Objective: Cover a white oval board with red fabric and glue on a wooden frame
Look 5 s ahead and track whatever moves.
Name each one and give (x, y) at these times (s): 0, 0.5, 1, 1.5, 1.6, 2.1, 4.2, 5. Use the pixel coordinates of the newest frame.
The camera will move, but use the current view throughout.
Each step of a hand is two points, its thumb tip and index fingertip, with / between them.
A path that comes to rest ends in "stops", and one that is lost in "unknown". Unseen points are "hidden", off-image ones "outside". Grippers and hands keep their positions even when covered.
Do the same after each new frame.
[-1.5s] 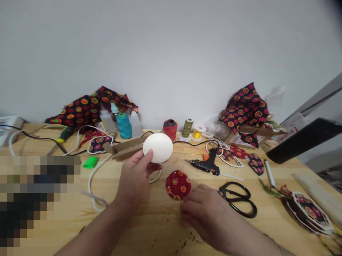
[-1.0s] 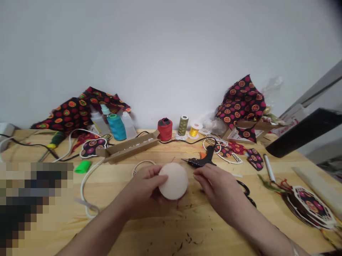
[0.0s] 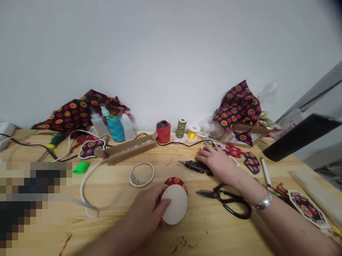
white oval board: (174, 204) (170, 190) (170, 191) (171, 192) (171, 192) (170, 193) (171, 193) (173, 192)
translucent glue bottle with green label: (128, 128) (128, 128) (128, 128) (128, 128) (128, 128) (125, 123) (191, 214) (230, 201)
left hand: (172, 199)/(176, 193) (163, 186)/(165, 174) (163, 188)/(165, 178) (163, 188)/(166, 177) (162, 189)/(167, 177) (162, 191)/(167, 176) (167, 227)/(175, 201) (178, 202)/(173, 179)
right hand: (204, 161)/(196, 161) (195, 133)/(194, 125) (201, 111)/(197, 96) (186, 116)/(182, 113) (148, 126)/(149, 123) (121, 111)/(127, 116) (198, 233)/(184, 225) (218, 200)/(230, 186)

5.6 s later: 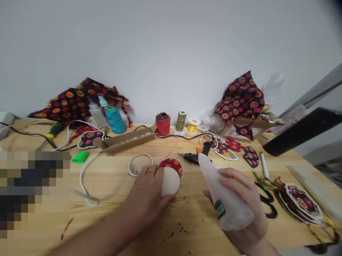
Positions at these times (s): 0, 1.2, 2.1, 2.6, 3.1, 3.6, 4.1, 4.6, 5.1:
white oval board: (168, 182) (165, 187) (165, 186) (165, 185) (165, 184) (164, 181) (164, 181) (163, 173) (167, 184)
translucent glue bottle with green label: (224, 196) (184, 162) (183, 163) (186, 162) (188, 161) (193, 160) (191, 162) (197, 152) (191, 157)
left hand: (169, 194)/(165, 176) (164, 204)/(161, 157) (163, 198)/(162, 156) (163, 197)/(162, 156) (162, 195)/(161, 154) (162, 192)/(160, 154) (162, 192)/(160, 154) (164, 185)/(155, 151) (164, 197)/(161, 155)
right hand: (212, 192)/(222, 180) (178, 166)/(185, 163) (177, 168)/(183, 164) (179, 166)/(185, 164) (181, 165)/(187, 162) (186, 164)/(190, 162) (186, 165)/(190, 163) (200, 151)/(196, 156) (186, 161)/(192, 158)

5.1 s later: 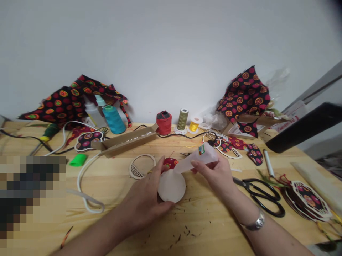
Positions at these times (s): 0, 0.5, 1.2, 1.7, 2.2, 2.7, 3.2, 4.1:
white oval board: (172, 186) (172, 186) (168, 178) (166, 173) (168, 171) (170, 166) (166, 160) (172, 166)
translucent glue bottle with green label: (198, 158) (196, 159) (199, 162) (196, 163) (197, 161) (203, 145) (204, 150) (194, 160)
left hand: (168, 200)/(164, 156) (167, 199)/(165, 157) (169, 189)/(159, 154) (166, 179)/(153, 152) (163, 169)/(158, 156) (163, 167)/(165, 159) (160, 162)/(165, 155) (166, 171)/(170, 156)
right hand: (192, 161)/(197, 158) (190, 164)/(194, 159) (191, 167)/(195, 165) (188, 170)/(191, 165) (190, 169)/(192, 163) (199, 148)/(201, 146) (196, 152)/(203, 149) (185, 167)/(192, 157)

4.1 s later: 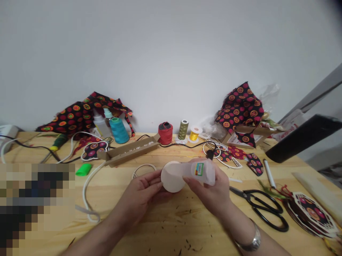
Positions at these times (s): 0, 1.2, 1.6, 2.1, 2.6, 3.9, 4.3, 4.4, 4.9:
white oval board: (174, 176) (174, 178) (174, 177) (171, 174) (170, 174) (167, 170) (164, 166) (164, 166) (167, 170)
translucent glue bottle with green label: (194, 171) (194, 172) (192, 175) (192, 180) (193, 179) (193, 179) (199, 172) (200, 171) (203, 165)
left hand: (168, 181)/(172, 166) (170, 184)/(173, 169) (169, 184)/(174, 169) (162, 173)/(171, 171) (163, 172)/(169, 172) (159, 170)/(164, 168) (156, 169)/(160, 165) (156, 168)/(160, 165) (160, 170)/(163, 167)
right hand: (186, 177)/(192, 167) (185, 177)/(192, 169) (182, 183)/(189, 173) (181, 189)/(187, 177) (183, 189)/(189, 178) (184, 187)/(190, 177) (190, 177)/(198, 174) (191, 176)/(199, 173) (195, 169)/(203, 168)

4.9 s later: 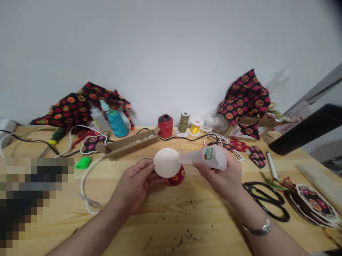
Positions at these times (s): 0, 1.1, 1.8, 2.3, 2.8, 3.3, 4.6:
white oval board: (167, 163) (172, 169) (167, 162) (171, 170) (171, 169) (180, 195) (179, 211)
translucent glue bottle with green label: (205, 157) (192, 177) (205, 158) (209, 157) (214, 154) (214, 141) (176, 133)
left hand: (159, 163)/(163, 160) (165, 167)/(170, 166) (158, 162)/(163, 160) (164, 168)/(168, 167) (163, 168)/(166, 166) (173, 184)/(175, 190) (176, 196)/(179, 204)
right hand: (196, 161)/(204, 161) (182, 187)/(187, 172) (196, 164)/(204, 161) (199, 163)/(207, 157) (203, 160)/(211, 150) (241, 145)/(222, 134) (168, 137)/(170, 131)

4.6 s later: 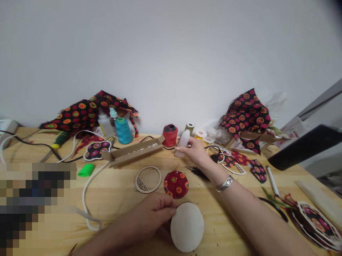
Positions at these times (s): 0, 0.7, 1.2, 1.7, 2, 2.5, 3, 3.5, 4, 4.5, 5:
white oval board: (187, 227) (188, 234) (188, 239) (185, 243) stops
red patterned fabric circle: (176, 184) (176, 184) (176, 184) (181, 182) (196, 194) outside outside outside outside outside (189, 245)
left hand: (184, 211)/(187, 220) (184, 217)/(187, 227) (184, 222)/(190, 237) (176, 219)/(182, 232) (179, 190)/(174, 176) outside outside unknown
right hand: (175, 148)/(176, 141) (187, 167)/(186, 168) (188, 178)/(186, 178) (191, 178)/(190, 181) (205, 188)/(204, 196) outside/(205, 252) outside (211, 241)/(205, 249) outside (205, 235)/(196, 242) (202, 225)/(198, 230)

